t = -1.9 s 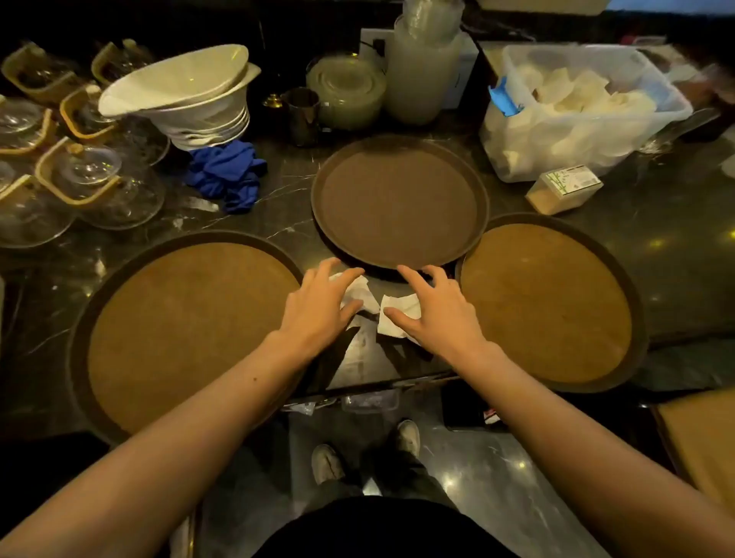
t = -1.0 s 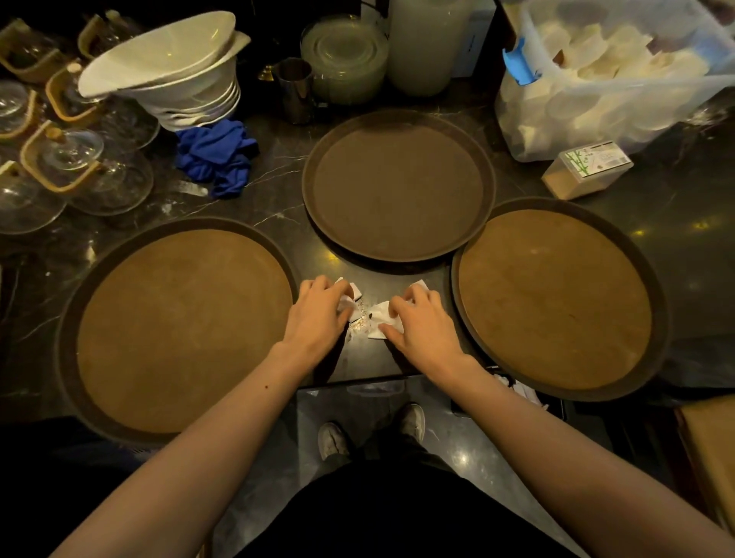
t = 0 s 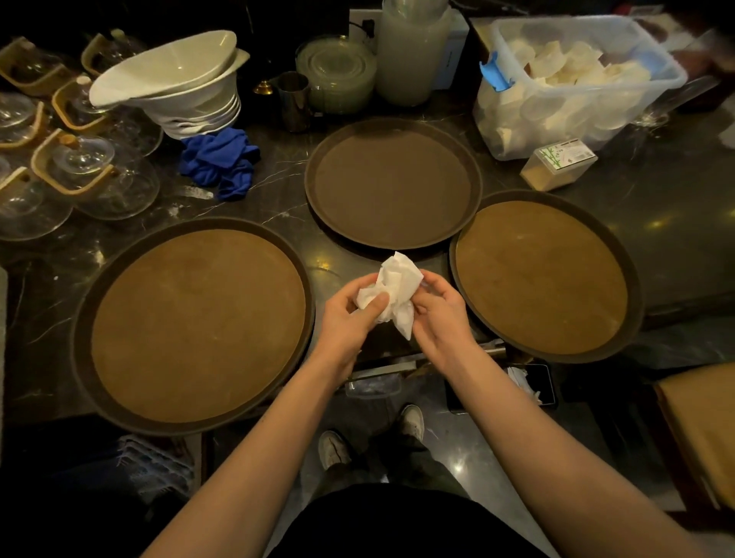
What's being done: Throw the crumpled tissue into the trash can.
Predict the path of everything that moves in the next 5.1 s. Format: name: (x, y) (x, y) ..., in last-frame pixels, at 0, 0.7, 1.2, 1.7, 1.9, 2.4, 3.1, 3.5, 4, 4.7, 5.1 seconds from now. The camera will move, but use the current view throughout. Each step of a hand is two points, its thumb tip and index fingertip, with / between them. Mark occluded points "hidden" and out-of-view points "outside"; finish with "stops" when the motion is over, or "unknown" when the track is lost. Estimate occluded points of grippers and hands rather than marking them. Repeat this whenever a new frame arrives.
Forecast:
crumpled white tissue: (377, 297) (493, 362) (711, 463) (731, 447) (689, 421) (664, 410) (590, 400) (529, 396) (511, 388) (498, 388) (498, 387)
crumpled white tissue: (401, 285) (524, 353) outside outside (727, 440) (686, 413) (609, 395) (562, 394) (533, 385) (518, 384) (514, 381)
left hand: (388, 298)/(384, 278) (521, 373)/(518, 361) outside outside (719, 436)/(733, 426) (694, 426)/(685, 401) (607, 406)/(606, 395) (542, 402)/(537, 391) (520, 391)/(516, 382) (508, 390)/(504, 383) (508, 388)/(502, 379)
right hand: (404, 291)/(408, 274) (535, 367)/(533, 344) outside outside outside (726, 429)/(726, 409) (637, 403)/(636, 394) (581, 398)/(577, 391) (553, 391)/(548, 383) (540, 392)/(537, 388) (533, 386)/(532, 375)

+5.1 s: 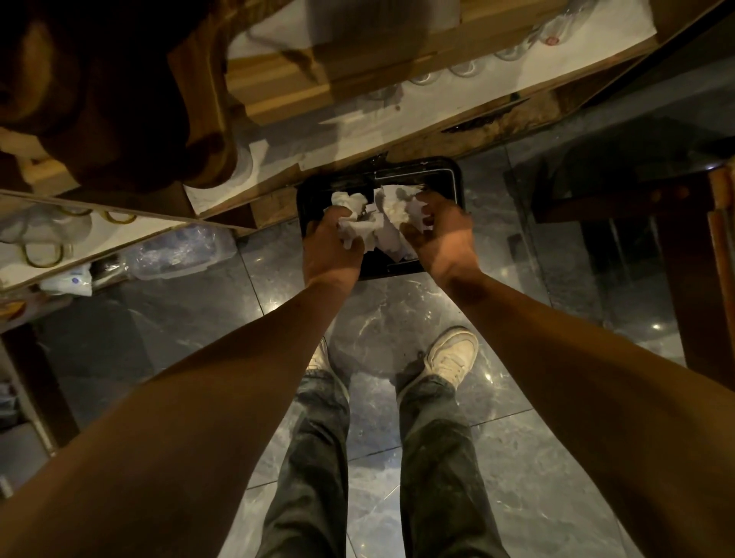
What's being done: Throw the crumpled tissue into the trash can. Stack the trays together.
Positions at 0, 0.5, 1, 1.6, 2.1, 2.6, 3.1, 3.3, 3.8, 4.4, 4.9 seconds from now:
crumpled white tissue: (400, 212) (405, 226) stops
left hand: (355, 235)/(349, 217) (356, 234)/(347, 209) (368, 308)/(365, 246) unknown
right hand: (402, 223)/(409, 199) (415, 233)/(418, 199) (467, 280)/(469, 199) unknown

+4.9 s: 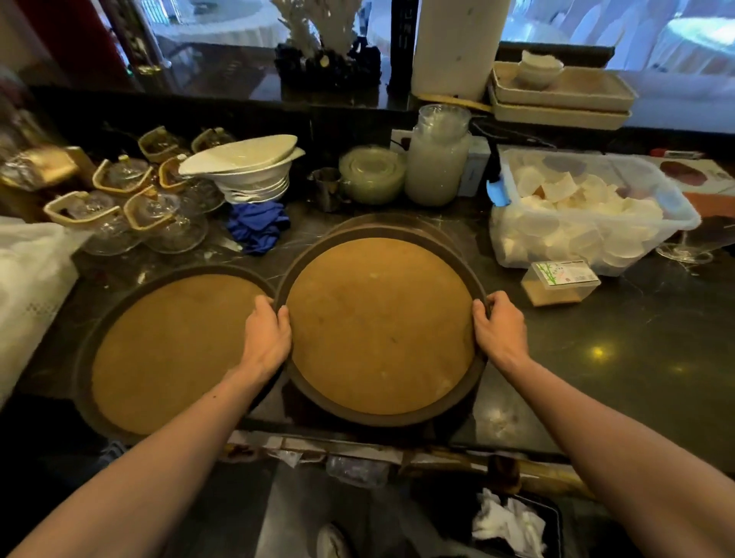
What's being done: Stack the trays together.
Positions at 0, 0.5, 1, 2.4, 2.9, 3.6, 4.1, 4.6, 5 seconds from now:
round tan tray with dark rim: (380, 324) (374, 292) (393, 283) (389, 275) (394, 271) stops
round tan tray with dark rim: (178, 351) (178, 351) (178, 351) (178, 351) (178, 351) (178, 351) (178, 351) (193, 352) (204, 357)
left hand: (283, 304)/(277, 306) (289, 278)/(279, 272) (319, 271)/(313, 269) (329, 271)/(318, 253) (300, 280)/(279, 265) (114, 350)/(81, 344) (102, 378)/(70, 375) (105, 383)/(73, 384) (88, 380)/(76, 379)
right hand: (477, 298)/(483, 301) (458, 271)/(466, 278) (465, 268)/(474, 272) (453, 274)/(466, 261) (377, 266)/(384, 249) (229, 295)/(235, 264) (240, 302)/(251, 277) (265, 303)/(274, 286) (281, 291)/(287, 286)

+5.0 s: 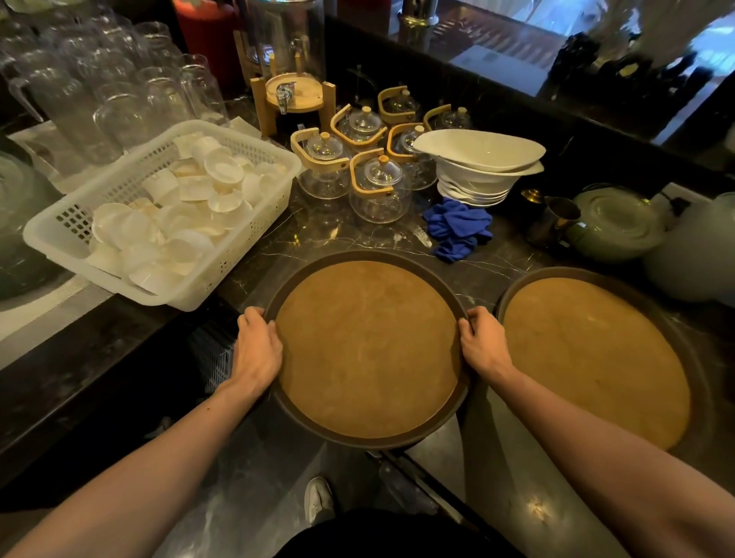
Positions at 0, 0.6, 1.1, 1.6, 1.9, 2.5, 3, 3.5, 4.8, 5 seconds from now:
round tan tray with dark rim: (367, 349) (458, 327) (581, 360) (609, 373) (608, 369) (603, 363) (597, 365) (593, 370) (596, 388) (606, 387)
left hand: (273, 319)/(263, 310) (369, 275)/(360, 262) (482, 296)/(475, 278) (522, 305)/(518, 291) (524, 305)/(518, 292) (516, 302)/(514, 291) (525, 304)/(506, 284) (525, 290)/(506, 303) (522, 306)/(516, 310) (526, 300)/(522, 305)
right hand: (463, 318)/(468, 313) (573, 319)/(570, 319) (704, 376)/(707, 370) (726, 412)/(734, 401) (726, 410)/(732, 402) (712, 404)/(713, 396) (705, 399)/(707, 400) (716, 399)/(706, 416) (720, 416)/(718, 421) outside

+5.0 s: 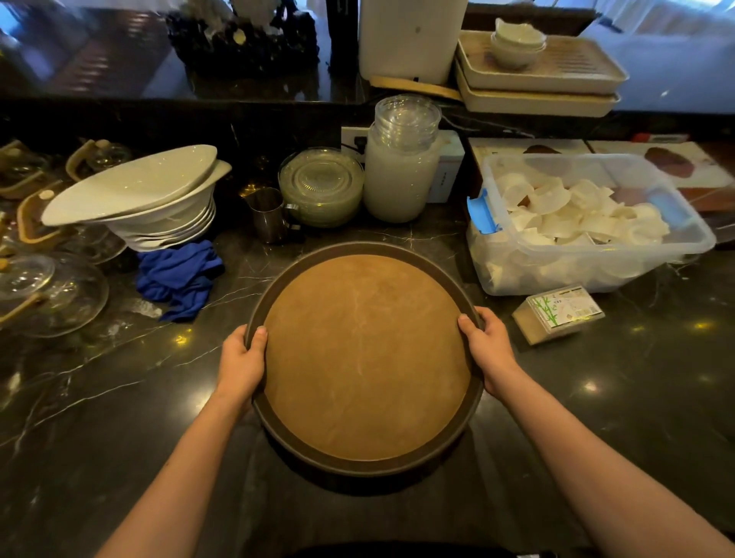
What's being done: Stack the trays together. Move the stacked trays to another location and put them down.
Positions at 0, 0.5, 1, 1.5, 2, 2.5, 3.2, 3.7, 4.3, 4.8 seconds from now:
round tan tray with dark rim: (365, 357) (334, 326) (281, 261) (207, 263) (69, 504) hidden hidden hidden hidden hidden
left hand: (261, 324)/(268, 326) (200, 320)/(212, 272) (75, 237)/(101, 185) outside outside unknown
right hand: (461, 311)/(466, 303) (469, 287)/(466, 255) (471, 215)/(463, 177) (443, 175)/(426, 131) (265, 265)/(237, 211) unknown

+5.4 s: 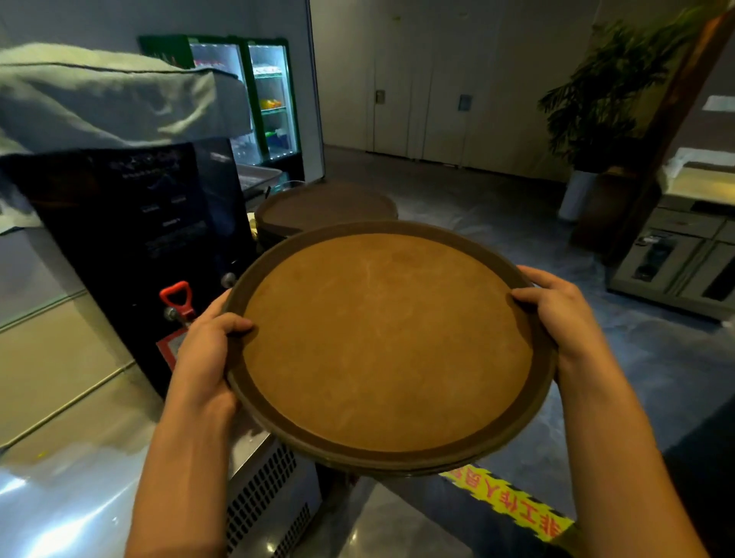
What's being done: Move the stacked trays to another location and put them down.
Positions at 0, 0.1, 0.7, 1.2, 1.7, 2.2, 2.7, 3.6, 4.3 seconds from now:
round tan tray with dark rim: (388, 343) (396, 310) (372, 218) (356, 201) (341, 208) (339, 215) (338, 216) (338, 214) (338, 207)
left hand: (252, 321)/(254, 278) (272, 295)/(273, 258) (291, 215)/(284, 194) (297, 203)/(289, 193) (280, 210)/(270, 202) (281, 219)/(263, 209) (280, 221)/(261, 211) (281, 218)/(259, 207) (296, 215)/(281, 194)
right hand: (515, 288)/(504, 261) (504, 262)/(496, 241) (437, 182)/(430, 172) (393, 170)/(383, 164) (373, 177)/(362, 172) (371, 184)/(360, 178) (370, 185)/(360, 178) (369, 185)/(361, 176) (375, 184)/(376, 177)

